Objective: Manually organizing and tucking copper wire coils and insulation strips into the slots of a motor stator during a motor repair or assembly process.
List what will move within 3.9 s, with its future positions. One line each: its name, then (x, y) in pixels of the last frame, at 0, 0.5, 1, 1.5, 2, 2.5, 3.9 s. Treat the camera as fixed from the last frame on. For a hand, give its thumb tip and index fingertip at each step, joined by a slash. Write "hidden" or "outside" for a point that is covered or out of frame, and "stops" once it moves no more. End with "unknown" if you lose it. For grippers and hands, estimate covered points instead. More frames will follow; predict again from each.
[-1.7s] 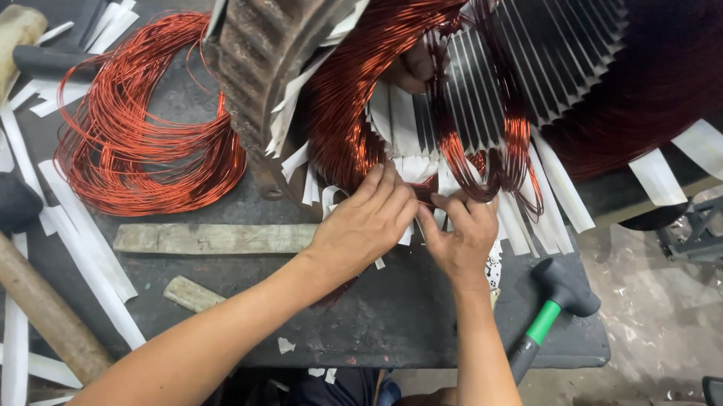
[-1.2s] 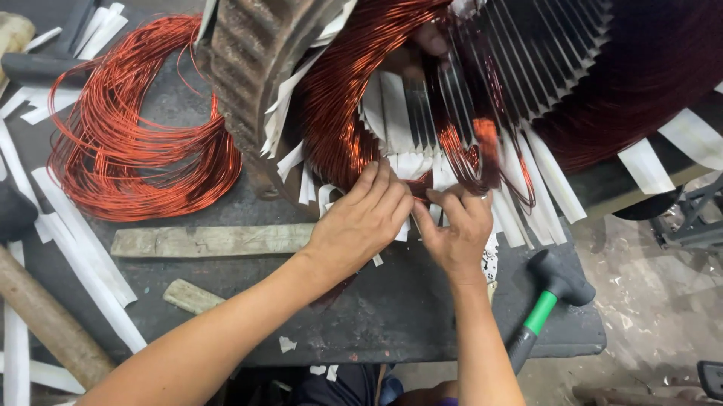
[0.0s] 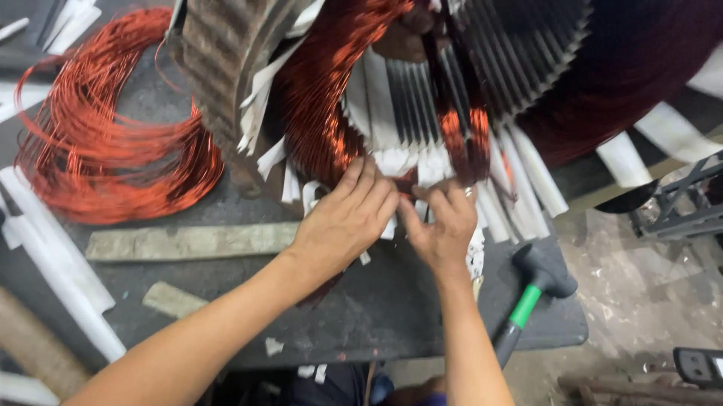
right hand: (399, 197)/(413, 192) (397, 197)/(413, 194) (399, 196)/(415, 192) (398, 196)/(414, 191) (395, 196)/(412, 192) (401, 212)/(394, 199) (397, 201)/(382, 200)

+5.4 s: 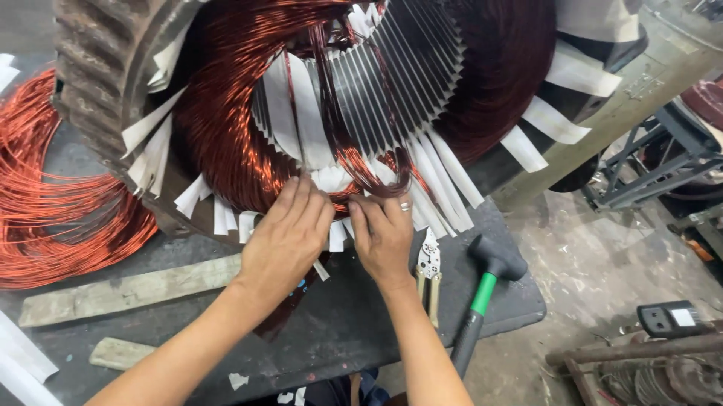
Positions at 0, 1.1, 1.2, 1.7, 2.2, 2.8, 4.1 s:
right hand: (352, 199)/(348, 193) (341, 212)/(347, 200) stops

